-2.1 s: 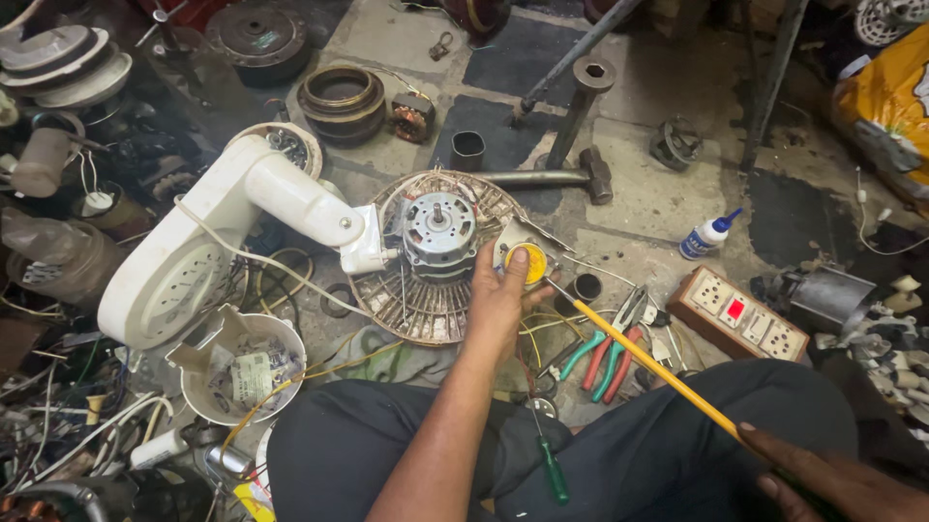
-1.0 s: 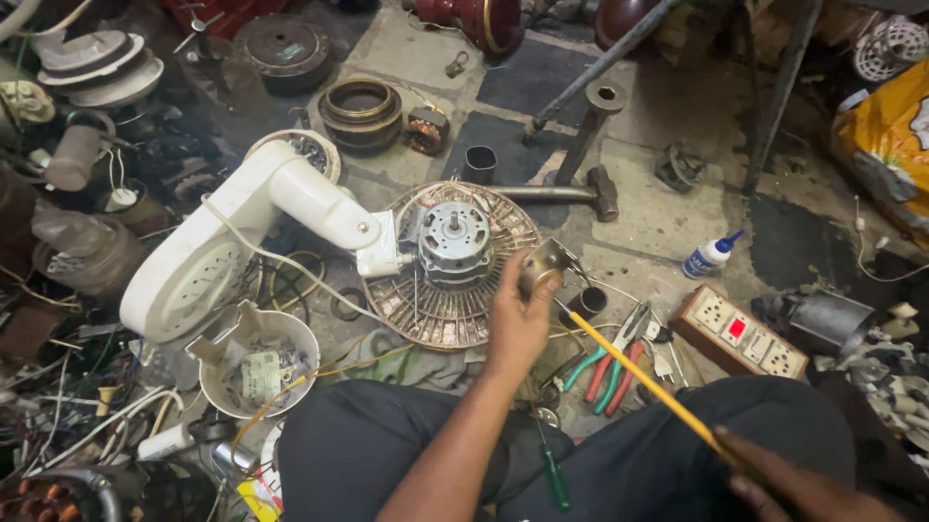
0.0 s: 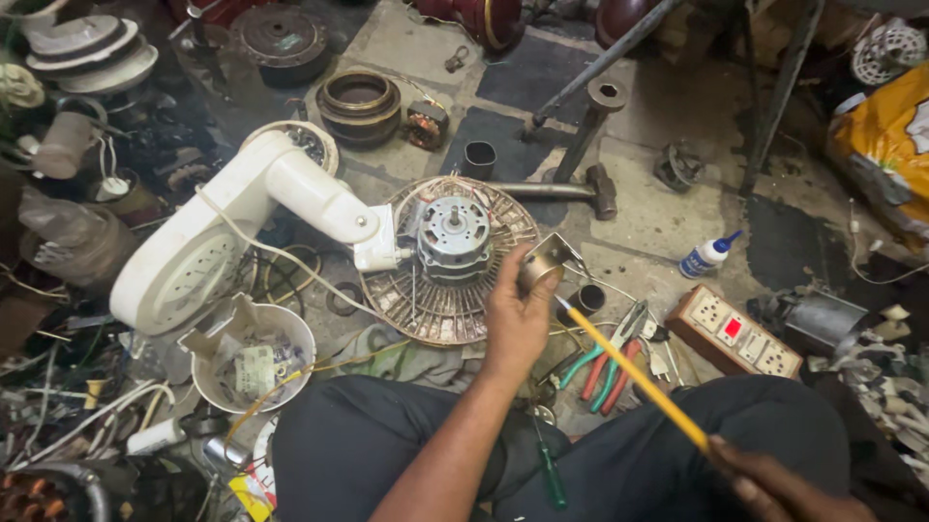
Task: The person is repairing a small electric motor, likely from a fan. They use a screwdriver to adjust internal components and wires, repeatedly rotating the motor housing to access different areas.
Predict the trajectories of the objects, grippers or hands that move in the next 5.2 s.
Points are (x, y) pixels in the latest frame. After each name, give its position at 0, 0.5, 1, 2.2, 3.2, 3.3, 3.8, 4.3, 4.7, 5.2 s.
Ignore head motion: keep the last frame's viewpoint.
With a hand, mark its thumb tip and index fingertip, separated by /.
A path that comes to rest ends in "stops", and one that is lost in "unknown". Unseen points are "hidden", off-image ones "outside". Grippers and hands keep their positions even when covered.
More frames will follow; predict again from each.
small round metal motor with bracket and wires: (543, 264) (540, 264) (540, 263) (523, 295) (555, 367) (542, 312) (435, 210) stops
long yellow-shaft screwdriver: (675, 415) (669, 427) (662, 413) (610, 436) (531, 428) (522, 427) stops
left hand: (554, 278)/(535, 249) (551, 278)/(532, 247) (551, 279)/(532, 245) (522, 291)/(510, 273) (552, 446)/(538, 368) (439, 330)/(424, 276) (464, 252)/(412, 157) (455, 269)/(421, 168) (454, 265)/(422, 169) (444, 265)/(419, 172)
right hand: (731, 483)/(716, 456) (744, 499)/(722, 461) (729, 502)/(714, 456) (645, 444)/(633, 403) (569, 359)/(562, 323) (568, 312)/(558, 277) (458, 199)/(448, 186) (488, 264)/(480, 226) (485, 299)/(476, 249) (478, 310)/(471, 264)

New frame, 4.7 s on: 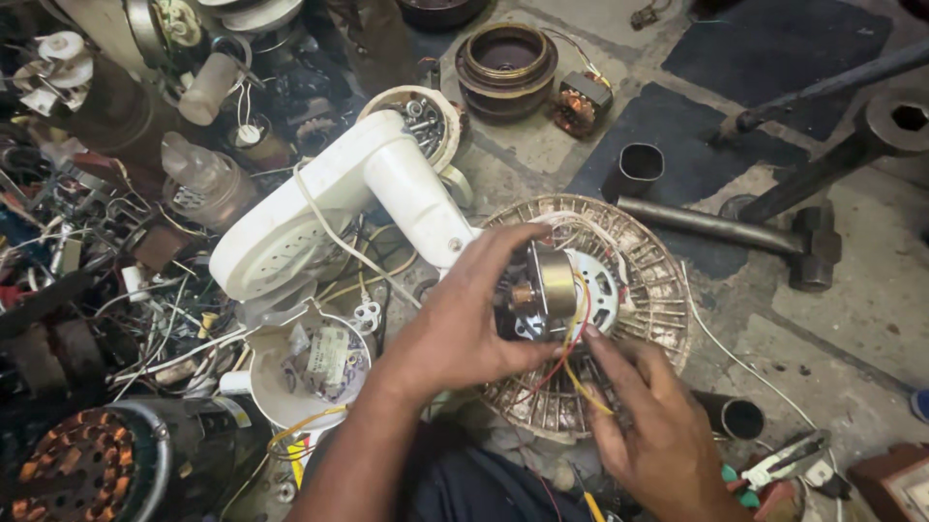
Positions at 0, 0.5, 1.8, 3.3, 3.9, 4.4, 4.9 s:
small round metal motor with bracket and wires: (550, 287) (546, 282) (552, 299) (537, 285) (514, 277) (536, 282) (553, 283)
left hand: (555, 359)/(543, 223) (542, 352)/(540, 219) (576, 356)/(525, 237) (536, 356)/(537, 235) (536, 349)/(537, 238) (552, 353)/(551, 240) (557, 350)/(552, 242)
right hand: (588, 395)/(592, 335) (577, 399)/(582, 342) (602, 387)/(614, 328) (597, 373)/(647, 303) outside (822, 383)/(820, 365) (685, 265)/(685, 257)

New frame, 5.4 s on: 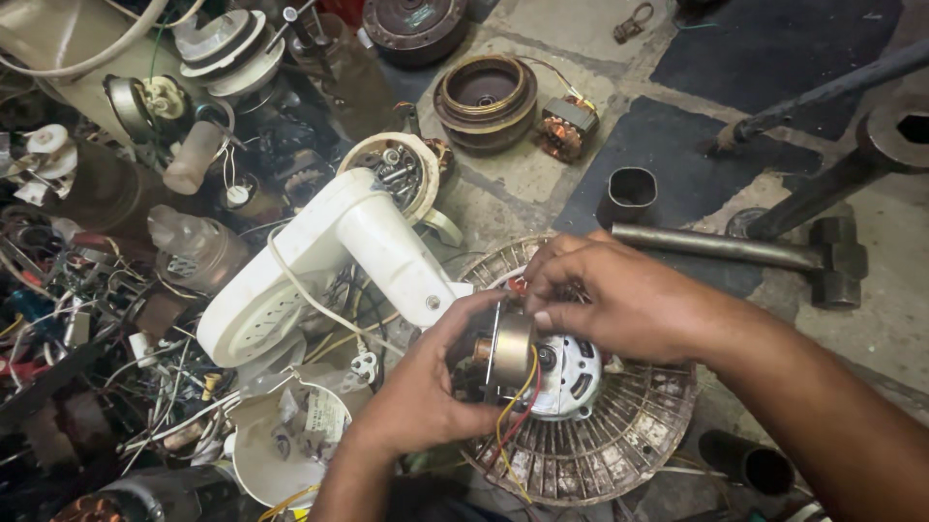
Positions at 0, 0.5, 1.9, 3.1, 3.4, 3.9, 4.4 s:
small round metal motor with bracket and wires: (508, 351) (508, 350) (511, 351) (518, 357) (522, 348) (527, 351) (523, 342)
right hand: (534, 330)/(530, 310) (538, 330)/(524, 312) (544, 333)/(523, 305) (539, 334)/(531, 320) (553, 324)/(543, 302) (543, 333)/(555, 322) (557, 324)/(539, 299)

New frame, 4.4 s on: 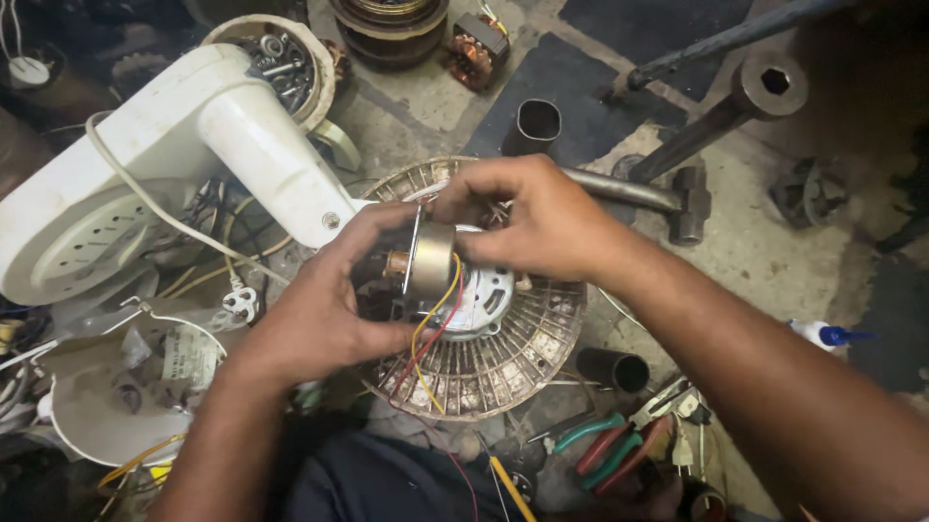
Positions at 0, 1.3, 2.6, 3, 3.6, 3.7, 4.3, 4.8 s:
small round metal motor with bracket and wires: (428, 261) (428, 245) (419, 253) (419, 253) (380, 247) (383, 247) (389, 255) (387, 257)
green-handled screwdriver: (504, 506) (504, 506) hidden hidden (504, 59) (493, 78) (466, 96) (375, 137)
left hand: (427, 341)/(423, 212) (432, 324)/(428, 206) (436, 488)/(435, 474) (338, 299)/(319, 229) (416, 346)/(408, 193) (421, 346)/(412, 196) (416, 350)/(402, 195) (412, 351)/(393, 200)
right hand: (464, 244)/(448, 217) (563, 178)/(568, 163) outside/(525, 521) unknown

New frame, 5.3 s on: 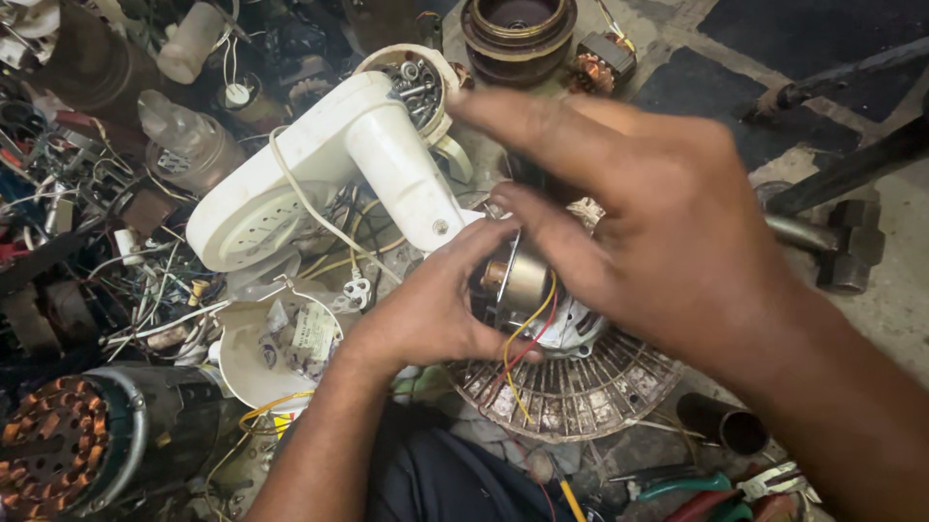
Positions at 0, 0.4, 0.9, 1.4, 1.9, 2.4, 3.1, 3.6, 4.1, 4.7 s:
small round metal motor with bracket and wires: (523, 283) (527, 272) (523, 268) (523, 270) (525, 267) (521, 267) (521, 267) (534, 273) (539, 265) (537, 275)
green-handled screwdriver: (525, 174) (538, 160) (545, 157) (558, 159) (558, 153) outside (584, 482) (677, 348) (603, 323) (570, 358)
left hand: (535, 362)/(519, 220) (535, 361)/(526, 219) (535, 354)/(531, 224) (533, 357)/(529, 224) (533, 354)/(528, 213) (459, 294)/(453, 210) (513, 438)/(530, 394) (514, 341)/(509, 223) (515, 322)/(517, 235) (520, 329)/(513, 242)
right hand: (501, 196)/(468, 94) (517, 196)/(471, 94) (520, 195)/(481, 100) (514, 182)/(487, 70) (527, 185)/(497, 84) (838, 210)/(874, 128) (544, 463)/(553, 445) (610, 340)/(612, 312) (561, 310)/(573, 294) (542, 329)/(552, 311)

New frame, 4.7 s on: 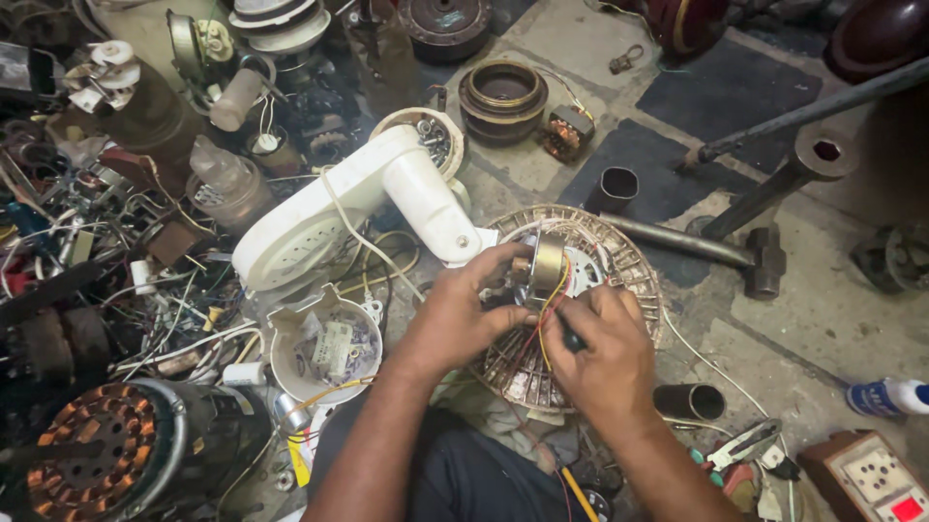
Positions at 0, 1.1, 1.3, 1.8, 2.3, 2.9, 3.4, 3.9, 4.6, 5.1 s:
green-handled screwdriver: (572, 335) (580, 322) (585, 316) (579, 317) (581, 319) (579, 320) (579, 318) (579, 320) (717, 243) (615, 244)
left hand: (532, 316)/(524, 248) (528, 321)/(525, 250) (528, 319)/(523, 245) (528, 319)/(524, 242) (527, 319)/(526, 243) (527, 322)/(525, 242) (528, 321)/(520, 243) (533, 320)/(518, 237) (543, 307)/(507, 236) (542, 310)/(509, 241)
right hand: (549, 314)/(556, 300) (552, 314)/(557, 299) (553, 315)/(560, 300) (553, 316)/(563, 298) (553, 318)/(564, 302) (551, 315)/(561, 298) (552, 311)/(563, 297) (553, 315)/(563, 300) (696, 197)/(687, 177) (599, 276)/(623, 200)

